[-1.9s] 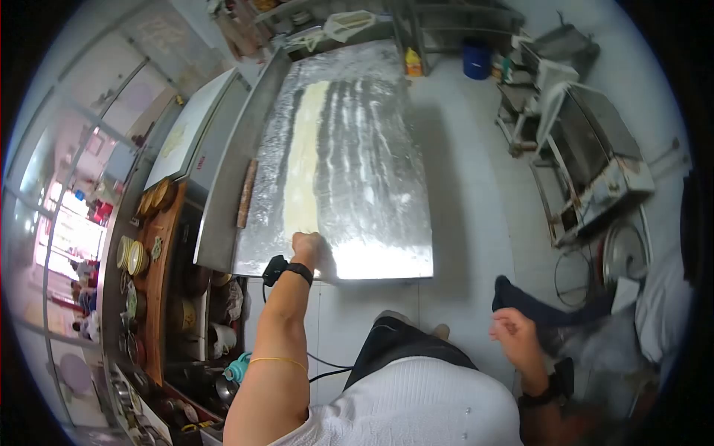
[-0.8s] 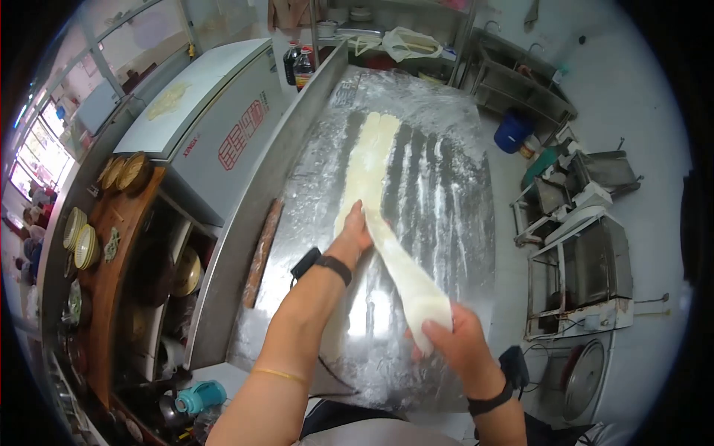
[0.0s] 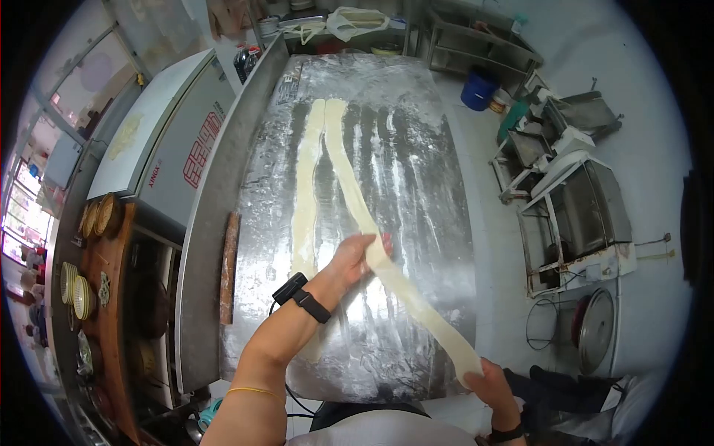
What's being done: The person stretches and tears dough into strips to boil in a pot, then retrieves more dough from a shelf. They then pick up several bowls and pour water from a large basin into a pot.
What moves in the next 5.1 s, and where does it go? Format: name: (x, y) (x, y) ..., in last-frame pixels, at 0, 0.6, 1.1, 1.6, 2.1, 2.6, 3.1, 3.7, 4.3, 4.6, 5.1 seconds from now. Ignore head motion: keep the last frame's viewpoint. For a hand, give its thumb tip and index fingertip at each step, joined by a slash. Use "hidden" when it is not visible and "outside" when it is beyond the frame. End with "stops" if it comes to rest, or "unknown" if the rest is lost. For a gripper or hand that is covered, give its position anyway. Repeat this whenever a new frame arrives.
long flat dough strip: (368, 229) (386, 222) (383, 208) (364, 199) (393, 250) (492, 371) outside outside outside hidden hidden
left hand: (373, 233)/(379, 231) (395, 243)/(402, 232) (390, 245)/(405, 229) (342, 142)/(353, 143) (368, 217)/(387, 177) (461, 333)/(505, 324) outside outside unknown
right hand: (468, 375)/(464, 366) (443, 316)/(451, 289) (397, 247)/(390, 250) (398, 269)/(397, 277) (475, 366)/(472, 362) (531, 427)/(535, 420) outside unknown

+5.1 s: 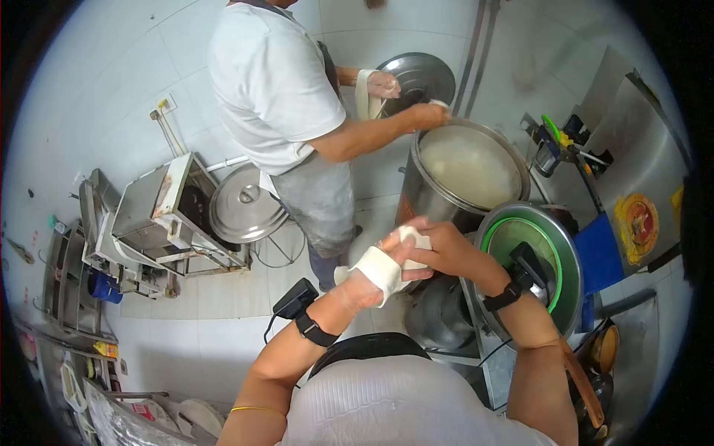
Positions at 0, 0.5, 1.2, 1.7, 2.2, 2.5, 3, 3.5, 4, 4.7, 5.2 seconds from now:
long flat dough strip: (386, 268) (391, 263) (389, 260) (390, 267) (397, 271) (396, 262) (400, 253) (396, 241) (402, 253) (400, 253) (398, 242)
left hand: (412, 240)/(428, 236) (414, 229)/(425, 216) (418, 235)/(435, 235) (420, 238)/(429, 243) (430, 255)/(437, 263) (419, 226)/(430, 221) (426, 236)/(437, 237) (414, 212)/(425, 216) (432, 233)/(437, 242) (430, 227)/(432, 239) (422, 213)/(434, 210)
right hand: (411, 256)/(405, 245) (416, 262)/(410, 243) (411, 249)/(412, 240) (456, 200)/(457, 183) (429, 236)/(430, 226) (442, 211)/(442, 195) (426, 228)/(425, 219) (430, 238)/(425, 210) (456, 183)/(458, 169) (445, 190)/(443, 177) (415, 226)/(411, 220)

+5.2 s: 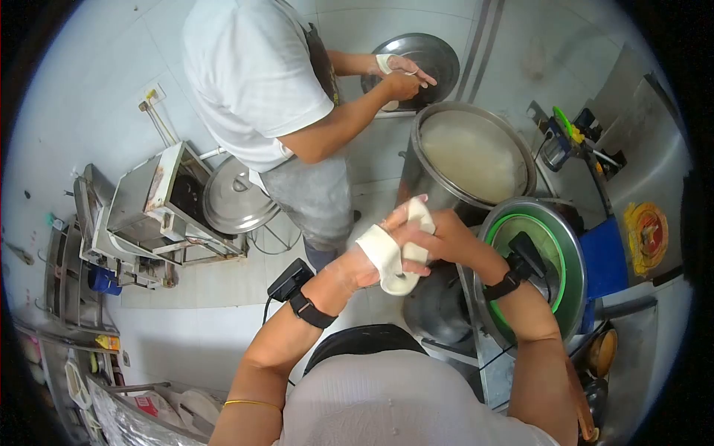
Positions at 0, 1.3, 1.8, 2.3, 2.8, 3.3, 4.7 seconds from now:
long flat dough strip: (389, 254) (392, 266) (395, 277) (387, 266) (393, 267) (389, 263) (419, 240)
left hand: (418, 225)/(432, 219) (429, 247)/(435, 252) (425, 257)/(437, 252) (418, 237)/(429, 239) (422, 258)/(432, 249) (421, 250)/(428, 253) (419, 243)/(424, 251)
right hand: (410, 236)/(405, 227) (468, 172)/(476, 156) (421, 244)/(421, 240) (469, 198)/(473, 187) (423, 247)/(420, 240) (469, 185)/(472, 171) (426, 217)/(426, 206)

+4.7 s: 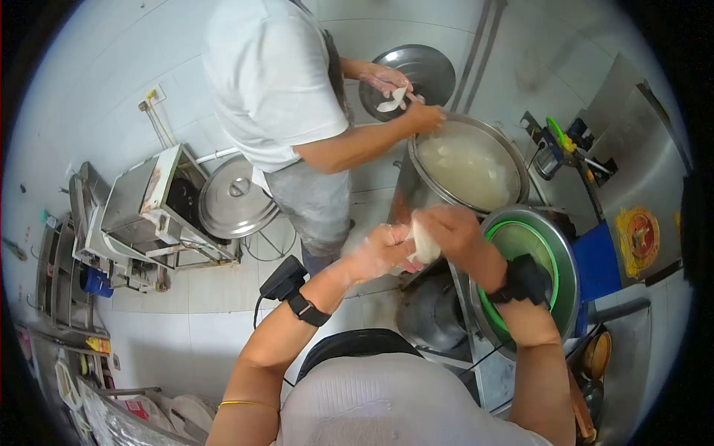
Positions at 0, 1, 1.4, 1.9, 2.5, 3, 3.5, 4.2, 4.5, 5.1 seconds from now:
long flat dough strip: (422, 241) (392, 246) (389, 251) (406, 242) (392, 262) (408, 255) (406, 262) (405, 254) (407, 264) (419, 269)
left hand: (423, 244)/(427, 251) (394, 248)/(402, 250) (397, 232)/(406, 238) (408, 252)/(417, 246) (401, 231)/(412, 238) (404, 226)/(411, 218) (415, 234)/(424, 243) (413, 255)/(418, 259) (411, 255)/(415, 264) (424, 267)/(433, 263)
right hand: (428, 219)/(429, 209) (393, 228)/(388, 231) (457, 186)/(460, 176) (405, 235)/(402, 235) (451, 212)/(451, 187) (406, 257)/(403, 256) (468, 193)/(469, 173) (409, 239)/(407, 241) (452, 202)/(449, 189) (422, 252)/(422, 242)

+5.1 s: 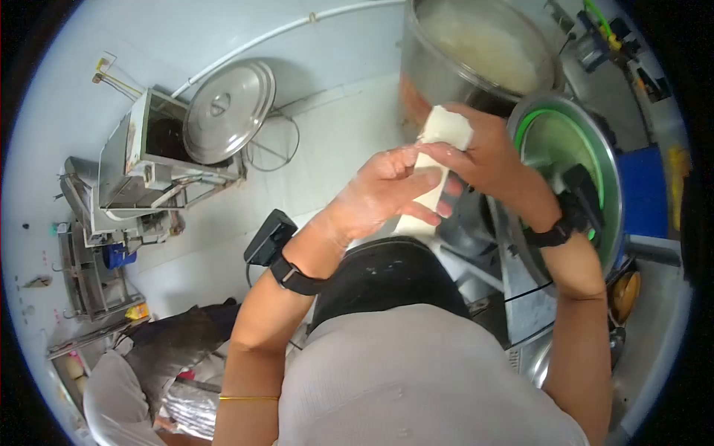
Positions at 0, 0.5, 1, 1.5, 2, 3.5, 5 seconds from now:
long flat dough strip: (431, 173) (420, 148) (436, 208) (442, 187) (433, 151) (446, 127) hidden
left hand: (438, 170)/(452, 162) (415, 132)/(435, 130) (449, 171)/(465, 178) (445, 157)/(459, 149) (426, 128)/(451, 127) (454, 156)/(453, 128) (424, 192)/(439, 166)
right hand: (433, 143)/(432, 127) (442, 177)/(436, 145) (491, 63)/(489, 40) (438, 148)/(432, 134) (433, 183)/(418, 151) (428, 127)/(430, 124) (531, 83)/(535, 71)

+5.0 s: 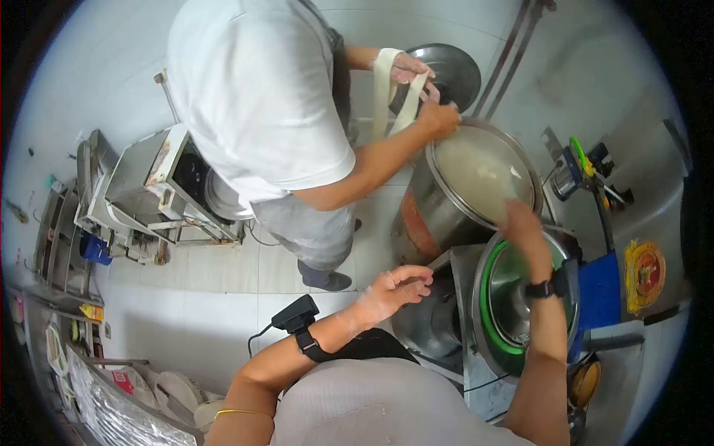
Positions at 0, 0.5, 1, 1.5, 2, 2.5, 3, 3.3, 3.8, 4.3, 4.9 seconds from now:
left hand: (419, 288)/(430, 273) (360, 288)/(365, 275) (202, 355)/(198, 341) (209, 340)/(205, 325) (207, 340)/(209, 324) (220, 336)/(229, 321) (213, 353)/(217, 339) (214, 435)/(214, 427) outside outside (167, 427)/(177, 434)
right hand: (504, 220)/(509, 211) (390, 307)/(383, 300) (241, 372)/(236, 366) (236, 371)/(231, 363) (245, 366)/(238, 356) (324, 340)/(322, 328) (310, 357)/(308, 347) (273, 382)/(264, 373) (221, 442)/(217, 435) (141, 325)/(140, 324) (91, 300)/(92, 301)

